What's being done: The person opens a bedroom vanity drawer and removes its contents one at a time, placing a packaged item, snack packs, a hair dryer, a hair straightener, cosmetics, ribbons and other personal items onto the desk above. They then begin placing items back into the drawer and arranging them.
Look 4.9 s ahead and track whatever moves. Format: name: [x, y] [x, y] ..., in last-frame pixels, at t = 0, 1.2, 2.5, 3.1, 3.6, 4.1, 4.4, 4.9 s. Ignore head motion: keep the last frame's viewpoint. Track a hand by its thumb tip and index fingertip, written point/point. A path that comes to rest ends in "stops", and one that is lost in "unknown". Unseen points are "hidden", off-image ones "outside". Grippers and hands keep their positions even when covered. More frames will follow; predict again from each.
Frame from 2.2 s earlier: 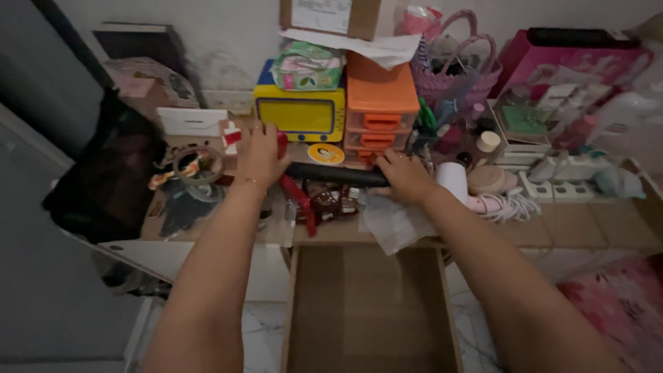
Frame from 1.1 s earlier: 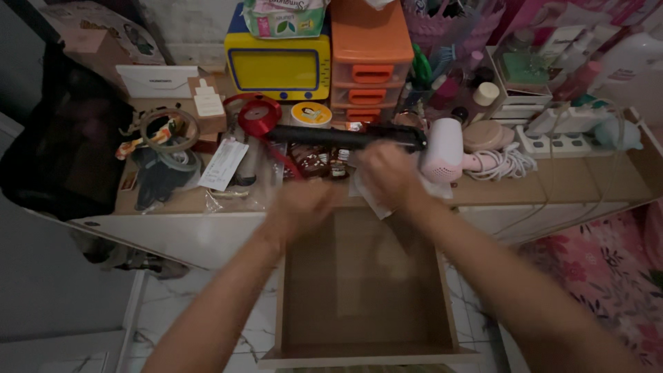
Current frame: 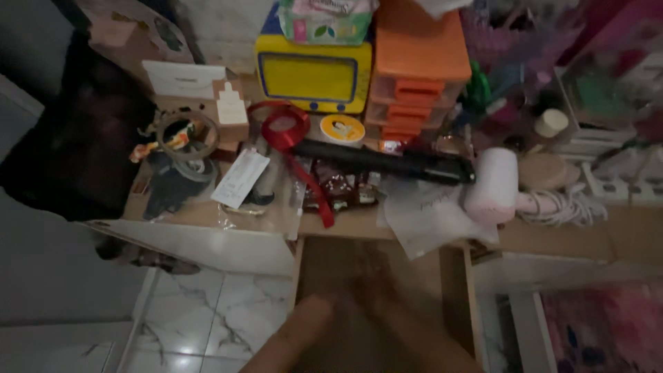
left hand: [330, 314]/[334, 306] [348, 311]/[359, 304] [368, 341]/[381, 342] [294, 281]/[293, 273] [203, 303]/[199, 301] [345, 322]/[353, 307] [361, 330]/[374, 299] [365, 315]/[373, 303]
right hand: [353, 263]/[370, 242] [401, 288]/[407, 270] [430, 327]/[422, 313] [386, 340]/[368, 334] [390, 345]/[387, 341] [426, 310]/[421, 303] [559, 302]/[561, 298] [505, 340]/[505, 338]

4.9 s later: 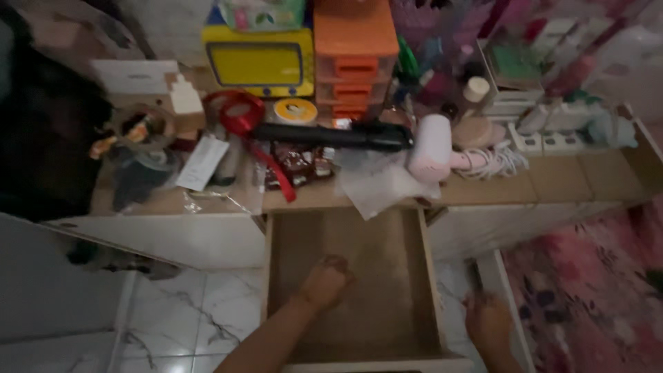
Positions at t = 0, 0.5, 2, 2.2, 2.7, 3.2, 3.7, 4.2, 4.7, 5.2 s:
tan serum boxes with white bottle print: [184, 95] [184, 95] [184, 95] [184, 95] [189, 87] [192, 81] [139, 26] [305, 178] [333, 284] [314, 261]
tan cosmetic box: hidden hidden hidden hidden hidden hidden [196, 37] [356, 180] [365, 281] [349, 254]
clear zip bag with yellow phone case: [226, 173] [226, 173] [227, 172] [239, 174] [221, 168] stops
left hand: [344, 290]/[350, 278] [334, 255]/[342, 242] [245, 197]/[251, 182] [242, 197]/[236, 181] [229, 111]/[171, 78] [219, 92]/[175, 65] [195, 50]/[128, 13] [345, 202]/[318, 161] [349, 293]/[339, 263] [334, 260]/[309, 252]
right hand: [471, 295]/[471, 293] [382, 261]/[378, 242] [278, 176]/[268, 187] [272, 170]/[268, 177] [288, 206]/[285, 197] [310, 204]/[297, 197] [305, 183]/[294, 180] [328, 227]/[350, 175] [368, 280]/[363, 273] [352, 251]/[352, 251]

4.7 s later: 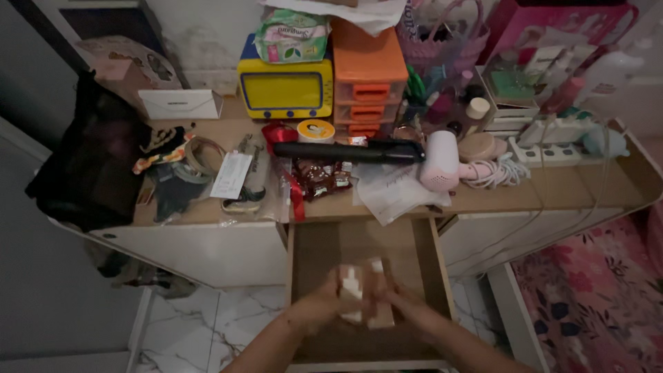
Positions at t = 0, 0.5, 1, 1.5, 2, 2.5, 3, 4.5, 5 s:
tan serum boxes with white bottle print: [351, 292] [329, 274] [329, 292] [326, 293] [326, 292] [325, 268] hidden hidden hidden
tan cosmetic box: [379, 294] [363, 268] [333, 252] [328, 245] hidden hidden hidden hidden hidden
small white label packet: [231, 175] [231, 175] [231, 175] [231, 175] [231, 175] [231, 175] [231, 175] [231, 175] [218, 152]
left hand: [365, 303]/[354, 275] [348, 274]/[322, 267] [338, 276]/[338, 281] [332, 276]/[334, 282] [332, 277]/[332, 282] [331, 252]/[337, 256] [334, 220]/[334, 222] [274, 207]/[261, 195] [230, 164]/[212, 148]
right hand: [382, 292]/[376, 287] [365, 265]/[365, 266] [323, 237]/[321, 239] [321, 235]/[319, 233] [331, 228]/[331, 234] [340, 230]/[337, 230] [338, 221]/[346, 214] [388, 252]/[380, 245] [283, 224]/[281, 235]

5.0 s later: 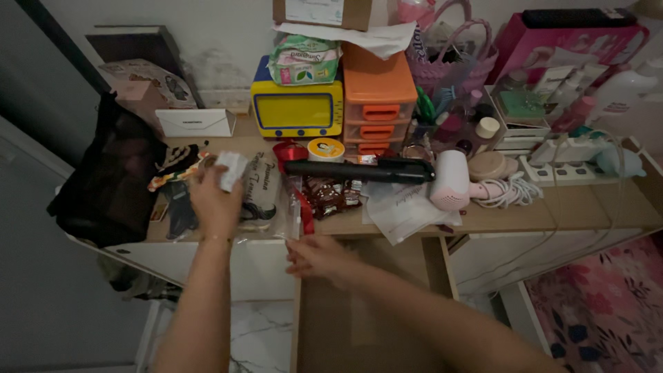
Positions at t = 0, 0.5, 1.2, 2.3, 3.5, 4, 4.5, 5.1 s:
clear zip bag with yellow phone case: [262, 197] [250, 190] [277, 167] [383, 258] [365, 308] [398, 309] [382, 288] [399, 272]
small white label packet: [230, 169] [230, 183] stops
left hand: [241, 180]/[224, 164] [231, 200]/[226, 201] [222, 176]/[252, 174] [346, 250]/[355, 237] [335, 285]/[345, 279] [365, 286]/[367, 291] [330, 271]/[335, 269] [358, 257]/[369, 261]
right hand: [292, 240]/[289, 250] [280, 199]/[274, 202] [337, 139]/[313, 135] [453, 208]/[420, 216] [390, 345]/[379, 289] [395, 308]/[396, 307] [441, 284]/[420, 284] [418, 276]/[426, 279]

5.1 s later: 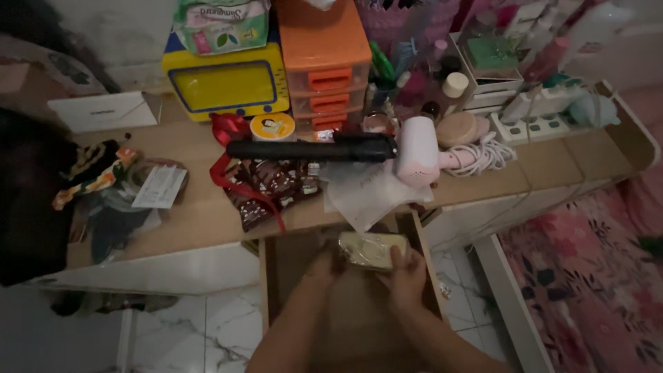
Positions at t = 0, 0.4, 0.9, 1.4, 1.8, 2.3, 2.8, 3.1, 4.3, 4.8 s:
black hair straightener: [312, 150] [312, 150] [312, 150] [312, 150] [312, 150] [312, 150] [312, 150] [312, 154] [354, 317] [355, 327]
clear zip bag with yellow phone case: [373, 251] [366, 236] hidden hidden hidden [361, 227] stops
left hand: [332, 232]/[345, 235] [351, 238]/[344, 233] [349, 239]/[344, 236] [341, 240]/[339, 239] [343, 235]/[331, 224] [340, 238]/[346, 253] [352, 229]/[351, 208] [358, 206]/[361, 193] [271, 272]/[258, 237] [329, 322]/[340, 307]
right hand: [394, 246]/[402, 246] [385, 225]/[402, 222] [379, 220]/[393, 212] [374, 255]/[373, 240] [370, 249]/[368, 227] [382, 233]/[382, 235] [424, 181]/[429, 153] [382, 168]/[378, 125] [441, 279]/[418, 238] [398, 317]/[379, 287]

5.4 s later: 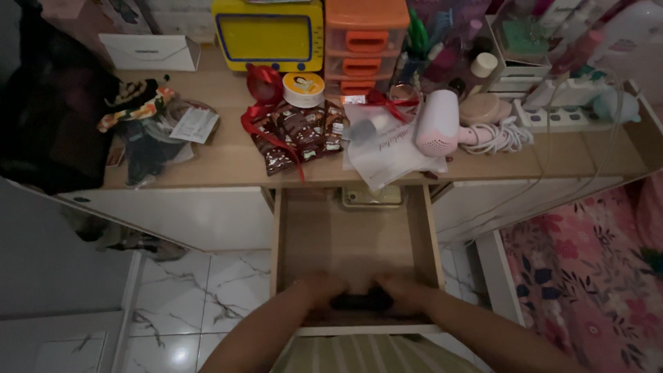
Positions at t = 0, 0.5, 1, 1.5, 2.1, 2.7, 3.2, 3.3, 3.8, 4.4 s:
left hand: [327, 307]/[339, 297] [336, 314]/[339, 306] [334, 296]/[337, 293] [330, 268]/[331, 263] [344, 251]/[345, 251] [330, 253]/[330, 250] [319, 268]/[320, 265] [321, 270]/[318, 267] [320, 257]/[321, 251] [333, 224]/[331, 220]
right hand: [383, 313]/[371, 289] [381, 310]/[372, 289] [359, 240]/[360, 242] [366, 236]/[365, 233] [385, 265]/[385, 264] [379, 250]/[377, 249] [365, 244]/[363, 239] [365, 243]/[363, 239] [476, 222]/[479, 214] [470, 284]/[474, 287]

